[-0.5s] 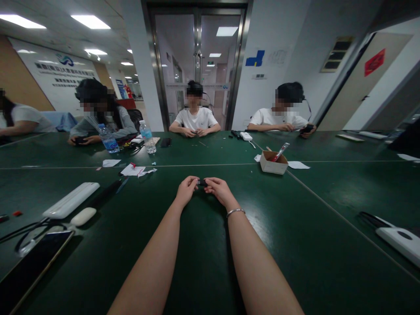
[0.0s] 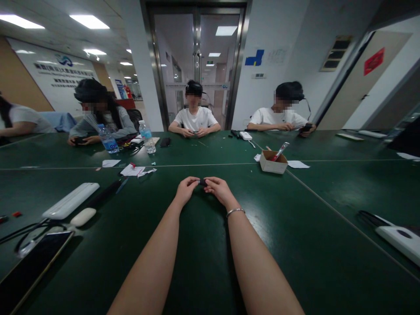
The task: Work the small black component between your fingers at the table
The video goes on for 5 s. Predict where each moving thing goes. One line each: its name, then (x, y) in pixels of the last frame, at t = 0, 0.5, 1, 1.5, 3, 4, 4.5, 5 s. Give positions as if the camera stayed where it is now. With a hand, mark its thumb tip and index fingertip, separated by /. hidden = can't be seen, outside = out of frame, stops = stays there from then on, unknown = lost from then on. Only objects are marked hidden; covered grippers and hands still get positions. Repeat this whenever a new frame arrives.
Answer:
left hand: (198, 182)/(200, 181) (196, 179)/(196, 187) (195, 177)/(194, 190) (199, 183)/(199, 184) (196, 180)/(198, 180) stops

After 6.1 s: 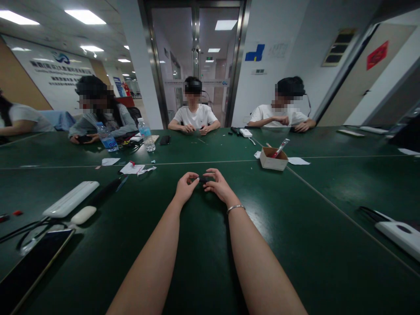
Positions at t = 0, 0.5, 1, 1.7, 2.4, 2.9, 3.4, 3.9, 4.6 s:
left hand: (199, 180)/(198, 177) (198, 179)/(198, 177) (198, 179)/(197, 176) (197, 178)/(196, 175) (196, 178)/(196, 175) (196, 178)/(196, 175) (197, 178)/(196, 175) (195, 175)/(195, 183) (190, 173)/(191, 186)
right hand: (204, 181)/(207, 172) (203, 179)/(206, 170) (206, 174)/(204, 173) (206, 182)/(207, 167) (206, 180)/(210, 165) (206, 181)/(211, 163) (206, 179)/(207, 169) (203, 180)/(203, 177) (205, 181)/(205, 174)

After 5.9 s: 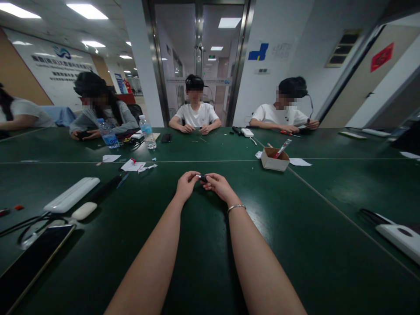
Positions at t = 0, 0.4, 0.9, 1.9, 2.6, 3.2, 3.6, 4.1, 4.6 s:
left hand: (198, 177)/(200, 175) (197, 175)/(198, 180) (197, 173)/(196, 183) (197, 176)/(197, 173) (199, 179)/(198, 173) (200, 179)/(198, 173) (197, 177)/(197, 175) (199, 179)/(199, 176) (198, 174)/(198, 183)

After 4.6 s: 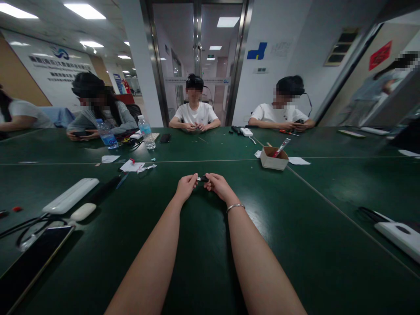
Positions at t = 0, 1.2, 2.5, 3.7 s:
left hand: (197, 174)/(197, 183) (197, 176)/(200, 174) stops

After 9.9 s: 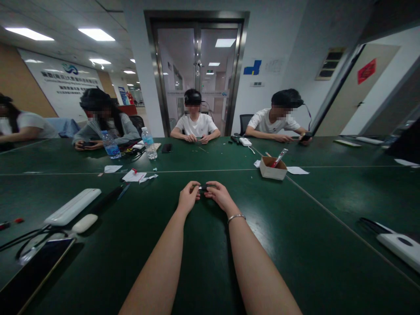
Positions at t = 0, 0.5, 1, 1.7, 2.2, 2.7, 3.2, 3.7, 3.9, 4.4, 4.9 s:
left hand: (199, 187)/(200, 186) (199, 189)/(200, 187) (200, 188)/(200, 187) (199, 187)/(200, 187) (198, 187)/(199, 189) (198, 189)/(199, 187) (193, 185)/(195, 187) (198, 186)/(198, 189) (198, 186)/(198, 190) (197, 185)/(198, 192) (197, 184)/(197, 195)

